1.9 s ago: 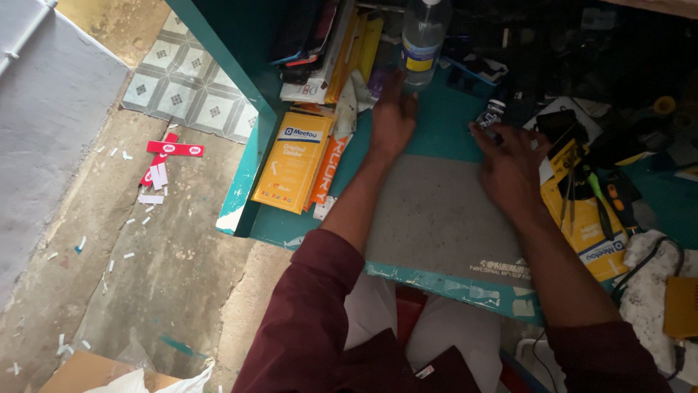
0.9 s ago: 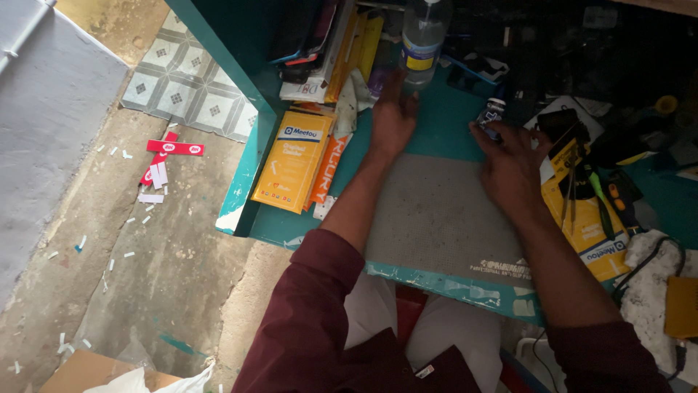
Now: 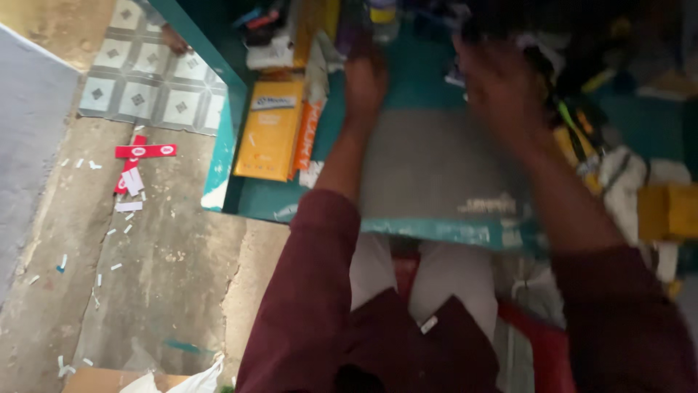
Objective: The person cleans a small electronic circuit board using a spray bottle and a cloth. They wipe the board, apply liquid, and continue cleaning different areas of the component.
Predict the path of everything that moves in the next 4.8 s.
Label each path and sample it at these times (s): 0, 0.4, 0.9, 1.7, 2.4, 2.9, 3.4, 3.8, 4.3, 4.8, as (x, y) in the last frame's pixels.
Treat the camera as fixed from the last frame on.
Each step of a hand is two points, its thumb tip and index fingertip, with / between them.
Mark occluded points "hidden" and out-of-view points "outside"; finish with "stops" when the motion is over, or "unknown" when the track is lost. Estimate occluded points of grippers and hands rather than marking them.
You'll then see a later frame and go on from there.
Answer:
dark glue tube with blue cap: (456, 73) (456, 73) (456, 73) (448, 148) (442, 209) (452, 210) (452, 211) (509, 193) (518, 186) (522, 179)
left hand: (373, 54)/(371, 36) (399, 107)/(404, 92) (388, 202)/(385, 176) (367, 300)/(402, 260) (437, 226)/(438, 204) (454, 236)/(460, 227) (460, 252)/(467, 255) (329, 207)/(344, 201) (120, 191)/(124, 157) (94, 204)/(81, 173)
right hand: (474, 68)/(455, 44) (487, 95)/(484, 90) (476, 227)/(484, 206) (439, 124)/(455, 97) (461, 235)/(454, 226) (468, 244)/(478, 227) (472, 247)/(472, 229) (529, 227)/(519, 226) (524, 227)/(533, 213) (525, 220)/(536, 210)

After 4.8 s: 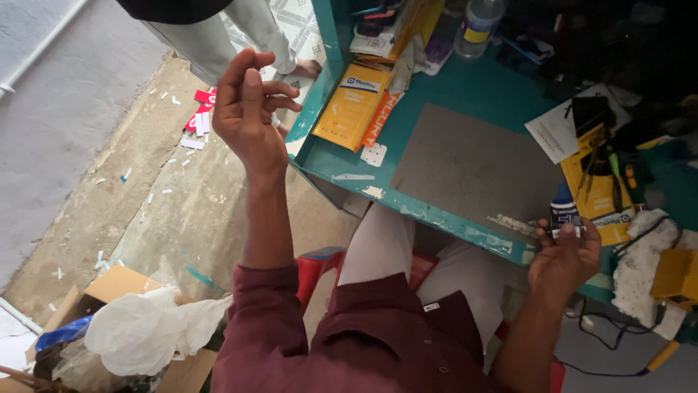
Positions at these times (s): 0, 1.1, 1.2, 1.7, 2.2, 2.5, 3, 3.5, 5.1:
left hand: (251, 76)/(249, 52) (230, 86)/(227, 63) (231, 86)/(227, 63) (233, 86)/(228, 64) (231, 78)/(220, 52) (239, 77)/(221, 48) (248, 72)/(230, 44) (252, 72)/(234, 42) unknown
right hand: (570, 224)/(582, 220) (564, 214)/(574, 209) (563, 213)/(574, 209) (565, 215)/(575, 207) (564, 215)/(576, 209) (564, 217)/(575, 210) (561, 218)/(574, 213) stops

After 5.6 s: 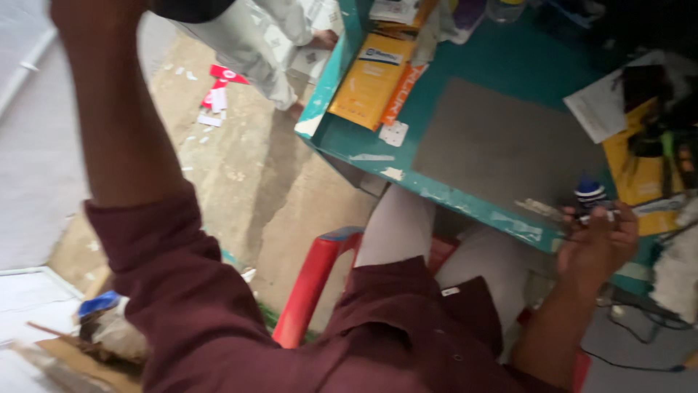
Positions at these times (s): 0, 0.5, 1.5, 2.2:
dark glue tube with blue cap: (591, 200) (584, 202) (682, 199) (661, 241)
opened smartphone with exposed internals: hidden (322, 5) (565, 231) (551, 263)
right hand: (600, 208)/(611, 207) (592, 209)/(604, 202) (662, 206)/(676, 186) (645, 248)/(655, 230)

